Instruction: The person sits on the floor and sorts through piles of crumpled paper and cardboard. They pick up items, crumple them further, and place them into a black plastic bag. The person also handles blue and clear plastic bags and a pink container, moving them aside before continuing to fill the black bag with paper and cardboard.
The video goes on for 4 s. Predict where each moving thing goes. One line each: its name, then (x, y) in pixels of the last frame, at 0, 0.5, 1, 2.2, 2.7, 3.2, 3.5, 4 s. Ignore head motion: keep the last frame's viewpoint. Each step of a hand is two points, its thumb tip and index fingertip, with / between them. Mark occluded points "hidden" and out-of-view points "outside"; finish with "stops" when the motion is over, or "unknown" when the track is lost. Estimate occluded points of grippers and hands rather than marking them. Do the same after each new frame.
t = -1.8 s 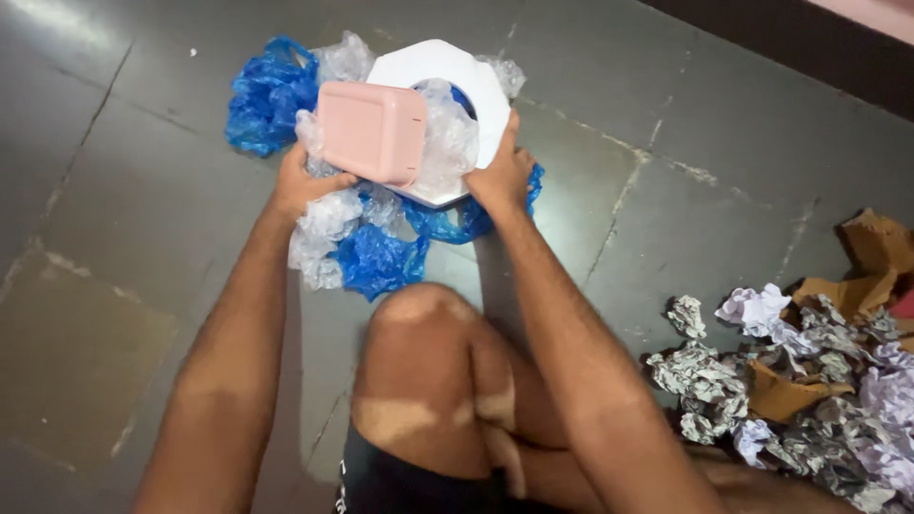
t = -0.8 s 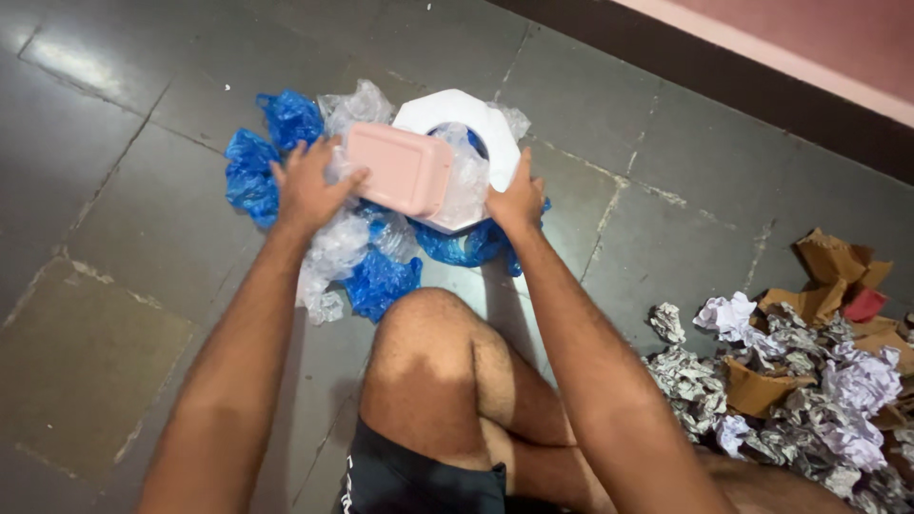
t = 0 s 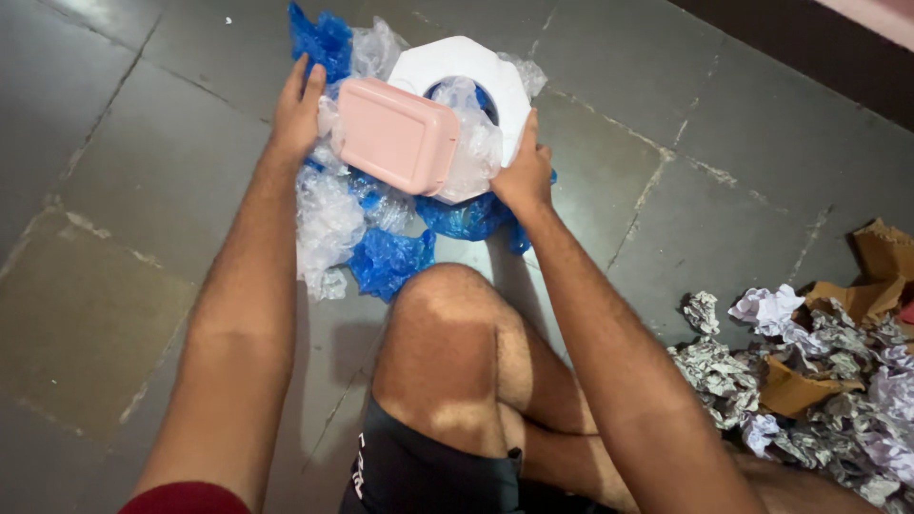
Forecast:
long crumpled blue plastic bag: (478, 217) (479, 202) (501, 201) (474, 202) (472, 196) (476, 200) (483, 197) (488, 202)
crumpled blue plastic bag: (321, 40) (276, 51) stops
clear plastic wrap: (470, 140) (448, 138) stops
left hand: (317, 70)/(302, 55) (300, 239)/(217, 248) (321, 218)/(250, 226) (541, 226)/(537, 186) (541, 223)/(530, 182) (559, 231)/(554, 212) (569, 235)/(562, 200) (568, 208)/(560, 183)
right hand: (487, 159)/(542, 107) (506, 158)/(563, 159) (546, 217)/(583, 197) (747, 388)/(755, 341) (769, 405)/(777, 357) (737, 383)/(752, 358) (772, 321)/(794, 291) (853, 276)/(889, 263)

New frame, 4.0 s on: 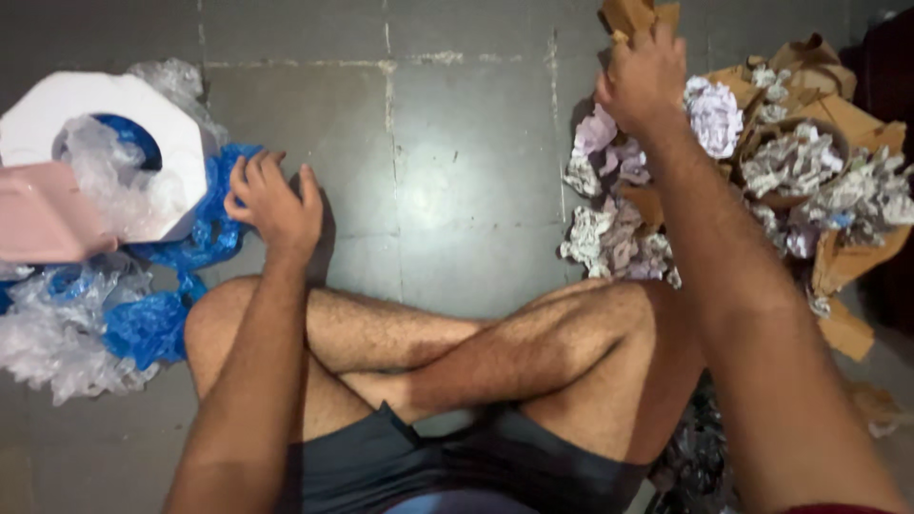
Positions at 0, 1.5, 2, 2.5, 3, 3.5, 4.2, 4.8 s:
black plastic bag: (695, 443) (695, 443) (695, 443) (713, 443) outside (739, 443) (441, 370) (439, 404)
yellow rubber band: hidden hidden hidden hidden hidden hidden (285, 386) (407, 473)
long crumpled blue plastic bag: (214, 211) (236, 209) stops
left hand: (308, 172)/(281, 153) (300, 174)/(281, 158) (341, 224)/(339, 219) (459, 354)/(459, 349) (417, 388)/(419, 384) outside/(478, 353) (286, 344)/(338, 346) (398, 407)/(434, 399)
right hand: (600, 91)/(622, 63) (640, 109)/(662, 57) (774, 263)/(781, 257) (706, 418)/(722, 413) outside (908, 450)/(897, 409) (632, 300)/(649, 306) (425, 465)/(419, 447)

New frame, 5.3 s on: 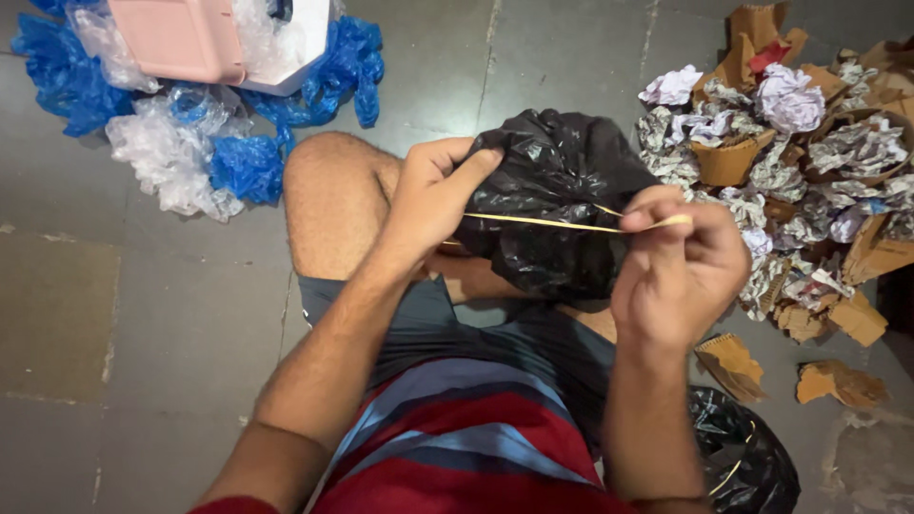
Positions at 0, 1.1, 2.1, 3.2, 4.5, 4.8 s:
black plastic bag: (554, 203) (360, 123) (495, 153) (585, 189) (535, 206) (555, 201)
yellow rubber band: (571, 224) hidden (756, 158) stops
left hand: (491, 152)/(507, 160) (229, 103)/(265, 100) (413, 99)/(466, 59) (347, 84)/(315, 33) (427, 73)/(454, 80) (434, 89)/(473, 110)
right hand: (676, 219)/(671, 219) (713, 181)/(760, 136) (543, 212)/(540, 189) (749, 174)/(696, 149) (673, 135)/(647, 152) (675, 157)/(654, 144)

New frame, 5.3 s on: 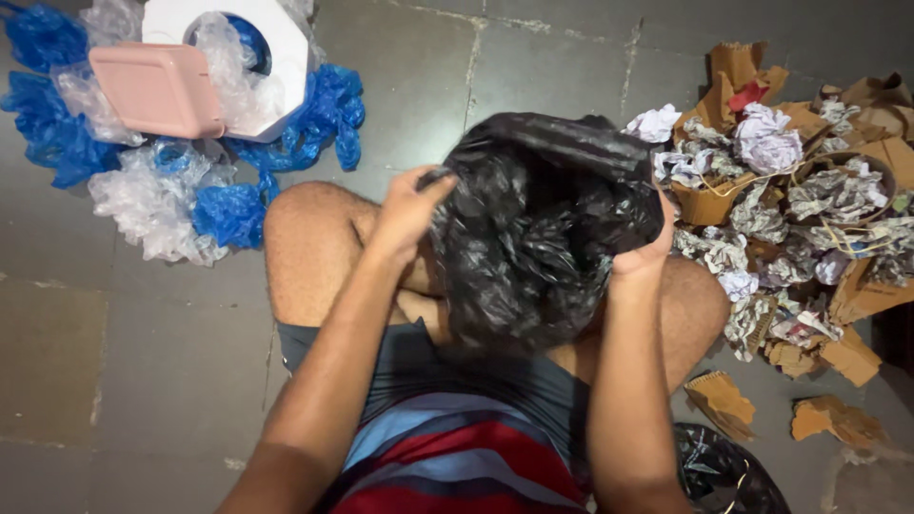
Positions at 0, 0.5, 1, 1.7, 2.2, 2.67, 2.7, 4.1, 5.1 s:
pink plastic container: (157, 91) (157, 91) (157, 91) (157, 91) (157, 91) (153, 96) (162, 85) outside outside
white octagonal foam ring: (236, 57) (236, 57) (236, 57) (236, 57) (236, 57) (229, 57) (234, 46) outside outside
black plastic bag: (543, 228) (470, 211) (481, 219) (513, 193) (539, 185) (547, 179) (546, 178) (530, 176) (567, 205)
crumpled blue plastic bag: (60, 131) (60, 131) (60, 131) (60, 131) (60, 131) (60, 131) (60, 131) (60, 131) (82, 9)
crumpled blue plastic bag: (46, 37) (46, 37) (46, 37) (46, 37) (46, 37) (46, 37) (46, 37) (46, 37) outside
large crumpled clear plastic bag: (146, 200) (146, 200) (146, 200) (146, 200) (146, 200) (182, 186) (186, 174) (380, 20) (367, 43)
clear plastic wrap: (234, 71) (234, 71) (234, 71) (234, 71) (234, 71) (225, 71) (235, 61) outside outside
crumpled translucent plastic bag: (111, 21) (111, 21) (111, 21) (111, 21) (96, 17) (88, 15) (93, 9) outside outside
left hand: (452, 176)/(459, 178) (395, 143)/(435, 143) (422, 132)/(462, 129) (422, 173)/(397, 140) (307, 139)/(273, 128) (153, 125)/(49, 115) (163, 116)/(62, 104) outside outside
right hand: (650, 183)/(631, 171) (615, 204)/(598, 198) (572, 181)/(559, 164) (643, 140)/(613, 138) (647, 168)/(640, 177) (656, 162)/(650, 170) (656, 162)/(651, 168) (634, 158)/(629, 161) (664, 180)/(658, 189)

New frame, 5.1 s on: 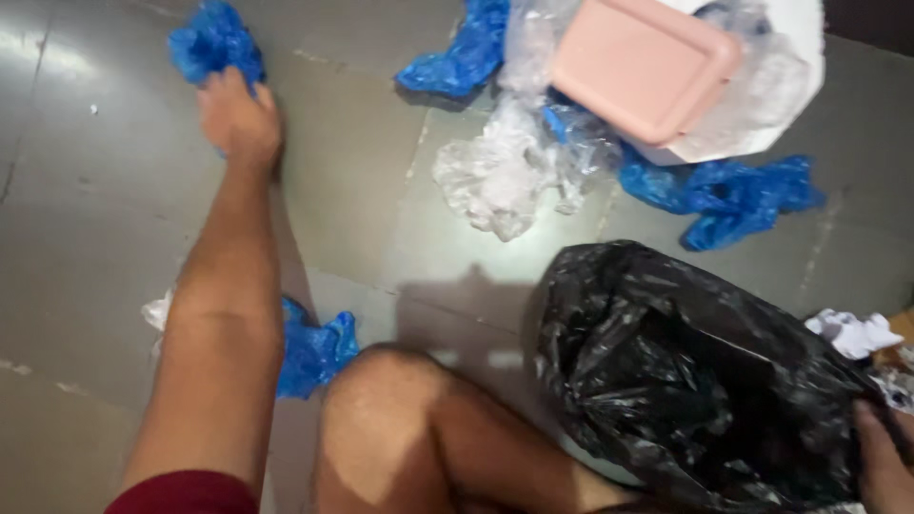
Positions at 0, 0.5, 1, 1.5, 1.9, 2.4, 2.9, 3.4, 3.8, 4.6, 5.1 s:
black plastic bag: (700, 385) (668, 372) (674, 384) (676, 378) (671, 375) (662, 387) (669, 394) (678, 398) (724, 406) (732, 418) (691, 327)
small crumpled blue plastic bag: (314, 350) (314, 350) (314, 350) (314, 350) (222, 293) (348, 202) (750, 98) (793, 117) hidden hidden hidden
crumpled blue plastic bag: (228, 97) (372, 76) (601, 41) (601, 41) (601, 41) (601, 41) (601, 41) (601, 41) hidden hidden hidden
crumpled blue plastic bag: (214, 43) (453, 42) (799, 40) (799, 40) (799, 40) (799, 40) hidden hidden hidden hidden hidden
small crumpled clear plastic bag: (157, 310) (157, 310) (157, 310) (157, 310) (129, 311) (330, 191) hidden hidden hidden hidden hidden
right hand: (857, 407)/(843, 412) (819, 400)/(811, 391) (826, 406)/(815, 395) (830, 407)/(824, 393) (840, 420)/(826, 419) (801, 415)/(795, 408) (807, 414)/(798, 415) (815, 413)/(801, 409) outside/(868, 414) outside (906, 504)/(904, 464)

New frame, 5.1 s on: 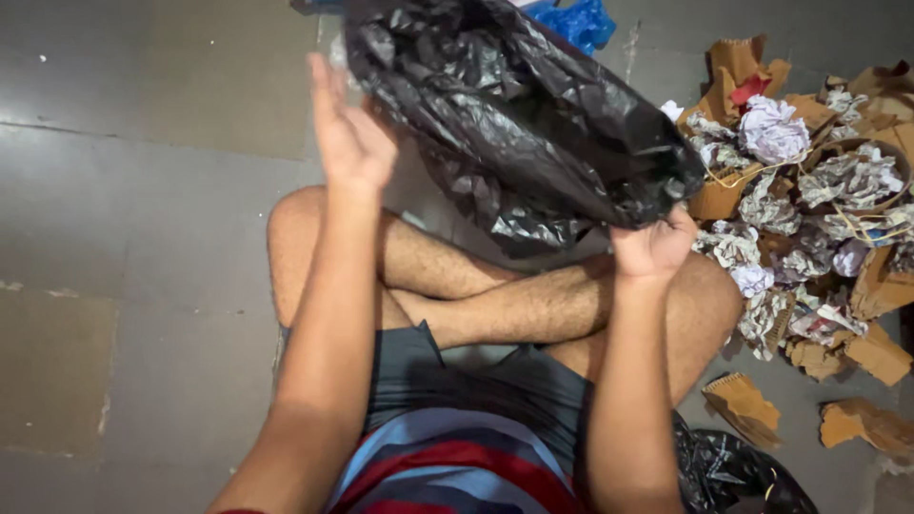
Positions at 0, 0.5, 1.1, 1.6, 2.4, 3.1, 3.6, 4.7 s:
black plastic bag: (521, 121) (484, 165) (546, 134) (503, 139) (502, 118) (536, 170) (526, 199) (508, 171)
left hand: (312, 67)/(353, 45) (443, 127)/(454, 123) (477, 185)/(501, 161) (423, 108)/(431, 118) (351, 93)/(365, 88) (457, 125)/(446, 84) (392, 108)/(413, 117) (447, 116)/(462, 116)
right hand: (671, 195)/(660, 165) (516, 237)/(501, 245) (564, 195)/(638, 124) (626, 153)/(621, 155) (650, 168)/(651, 159) (657, 130)/(641, 120) (675, 156)/(656, 155) (486, 172)/(506, 145)

